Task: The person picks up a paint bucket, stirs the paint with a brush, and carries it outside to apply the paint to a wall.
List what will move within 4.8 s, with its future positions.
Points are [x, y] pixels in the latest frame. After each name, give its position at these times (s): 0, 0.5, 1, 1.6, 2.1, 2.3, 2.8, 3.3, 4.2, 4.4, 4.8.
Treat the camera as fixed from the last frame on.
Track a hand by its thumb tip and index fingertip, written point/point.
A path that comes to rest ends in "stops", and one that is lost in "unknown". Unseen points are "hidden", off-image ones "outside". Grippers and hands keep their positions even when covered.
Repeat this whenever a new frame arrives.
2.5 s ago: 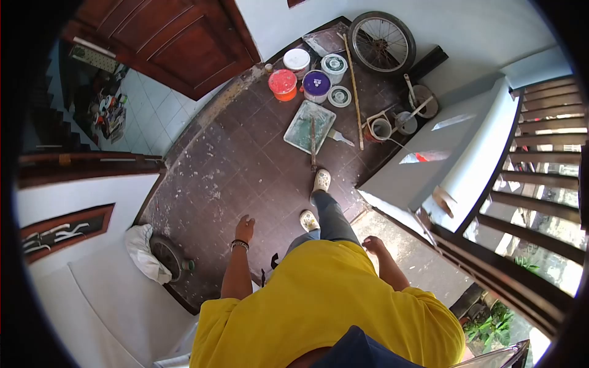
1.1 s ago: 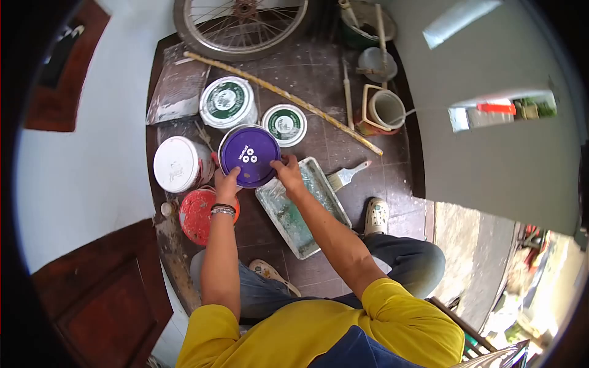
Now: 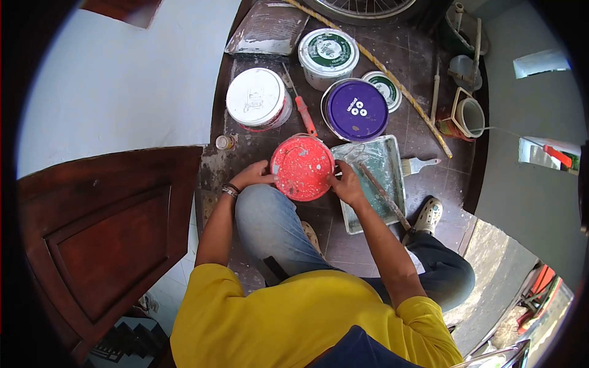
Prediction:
orange paint bucket: [303, 167] [307, 182] [305, 181] [310, 184] [308, 175] [298, 177] [270, 192] hidden hidden hidden hidden
red bucket lid: [302, 168] [307, 185] [303, 187] [305, 203] [326, 196] [326, 193] [351, 105] [351, 105] [351, 105] [351, 105] hidden
left hand: [275, 177]/[270, 173] [289, 151]/[292, 146] [292, 157]/[292, 158] [290, 165]/[287, 164] [291, 171]/[288, 168] [289, 177]/[286, 173] [239, 220]/[233, 212] unknown
right hand: [329, 178]/[335, 162] [335, 179]/[332, 163] [329, 191]/[328, 173] [328, 228]/[325, 214] [336, 214]/[351, 185] [344, 199]/[349, 188] [387, 138]/[391, 137] unknown

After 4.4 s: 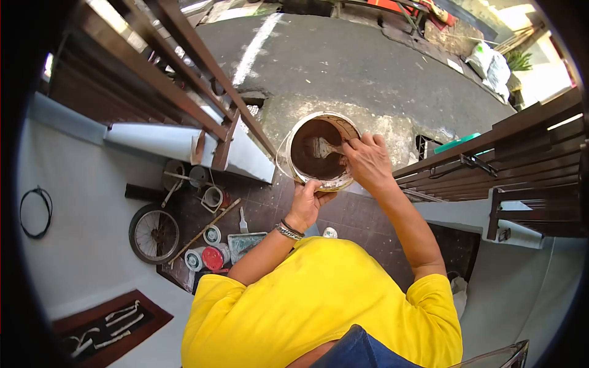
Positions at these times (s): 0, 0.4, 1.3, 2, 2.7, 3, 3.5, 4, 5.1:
orange paint bucket: [323, 152] [333, 78] [412, 19] [470, 33] [503, 51] [513, 65] [533, 94] [549, 116] [565, 156]
paintbrush with orange-tipped handle: [329, 148] [343, 84] [420, 19] [476, 36] [505, 50] [516, 64] [538, 92] [551, 118] [569, 153]
left hand: [317, 181]/[325, 173] [325, 98]/[327, 93] [406, 22]/[405, 20] [464, 31]/[464, 32] [497, 45]/[498, 48] [509, 59]/[510, 62] [530, 87]/[530, 91] [548, 110]/[547, 114] [566, 157]/[566, 160]
right hand: [350, 157]/[349, 149] [349, 89]/[350, 88] [420, 24]/[421, 24] [473, 37]/[475, 38] [505, 51]/[505, 52] [515, 66]/[517, 66] [538, 92]/[539, 92] [551, 118]/[552, 120] [568, 151]/[569, 153]

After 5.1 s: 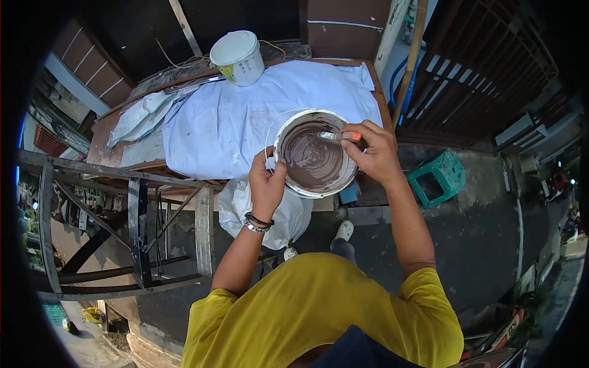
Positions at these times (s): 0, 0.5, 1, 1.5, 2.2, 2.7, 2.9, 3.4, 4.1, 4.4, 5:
orange paint bucket: [316, 153] [355, 92] [350, 70] [338, 49] [324, 53] [323, 52] [325, 52] [343, 45] [328, 52] [328, 52] [335, 48]
paintbrush with orange-tipped handle: [336, 136] [373, 90] [363, 64] [356, 41] [357, 42] [355, 51] [355, 48] [354, 49] [370, 32] [356, 30] [348, 38]
left hand: [280, 161]/[276, 150] [330, 99]/[323, 87] [328, 70]/[321, 62] [313, 41]/[309, 39] [298, 44]/[297, 44] [297, 44]/[296, 45] [299, 44]/[299, 45] [328, 41]/[325, 38] [301, 44]/[302, 44] [302, 43]/[302, 44] [312, 43]/[311, 42]
right hand: [345, 144]/[344, 132] [374, 91]/[372, 87] [364, 58]/[363, 57] [367, 40]/[357, 41] [381, 36]/[376, 34] [382, 54]/[381, 50] [377, 54]/[374, 47] [366, 45]/[368, 46] [383, 40]/[374, 45] [374, 35]/[367, 42] [369, 38]/[368, 36]

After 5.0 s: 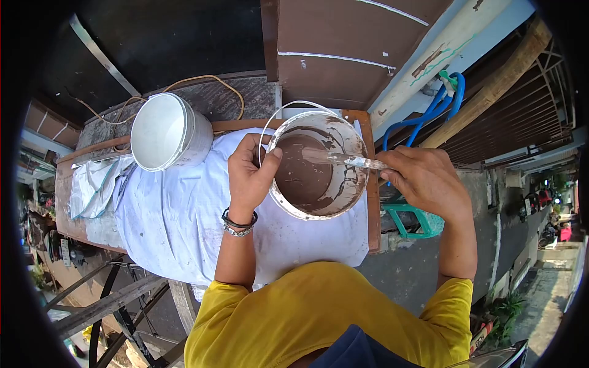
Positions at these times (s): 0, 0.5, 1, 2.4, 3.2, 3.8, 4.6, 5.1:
orange paint bucket: [318, 165] [316, 164] [330, 167] [288, 174] [286, 174] [286, 172] [286, 171] [293, 171]
paintbrush with orange-tipped handle: [346, 160] [309, 147] [312, 152] [387, 75] [392, 73] [364, 69] [366, 67] [365, 61]
left hand: [275, 151]/[274, 146] [276, 148]/[273, 146] [291, 152]/[285, 152] [253, 137]/[251, 140] [253, 139]/[250, 141] [255, 140]/[250, 141] [256, 140]/[250, 140] [256, 137]/[250, 136]
right hand: [387, 175]/[385, 161] [335, 161]/[333, 152] [334, 159]/[338, 158] [371, 91]/[378, 86] [374, 87]/[382, 83] [351, 93]/[362, 86] [357, 92]/[367, 85] [360, 90]/[370, 79]

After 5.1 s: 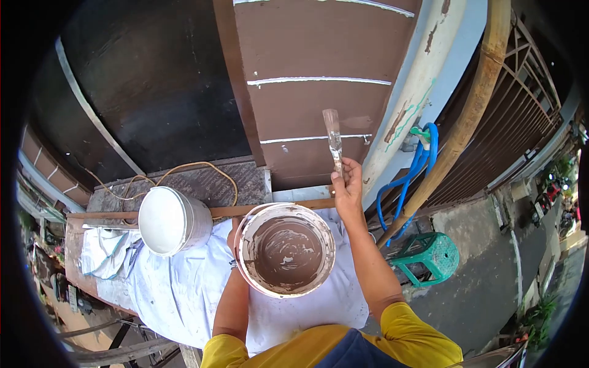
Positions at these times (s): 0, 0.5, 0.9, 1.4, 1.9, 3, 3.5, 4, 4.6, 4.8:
paintbrush with orange-tipped handle: [334, 142] [281, 125] [277, 109] stops
right hand: [334, 172]/[342, 159] [307, 134]/[305, 133] [303, 115]/[301, 116] stops

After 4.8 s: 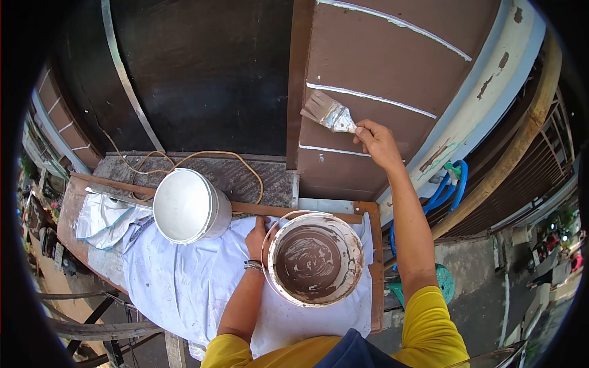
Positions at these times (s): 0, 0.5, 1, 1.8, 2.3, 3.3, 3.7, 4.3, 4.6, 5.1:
paintbrush with orange-tipped handle: [334, 116] [335, 117] [334, 117] [334, 116] [357, 98] [355, 81] [353, 82] [352, 81] [352, 77] [348, 82]
right hand: [359, 129]/[354, 131] [360, 129]/[355, 132] [359, 129]/[354, 131] [359, 129]/[354, 131] [383, 119]/[379, 117] [383, 101]/[383, 95] [381, 101]/[381, 95] stops

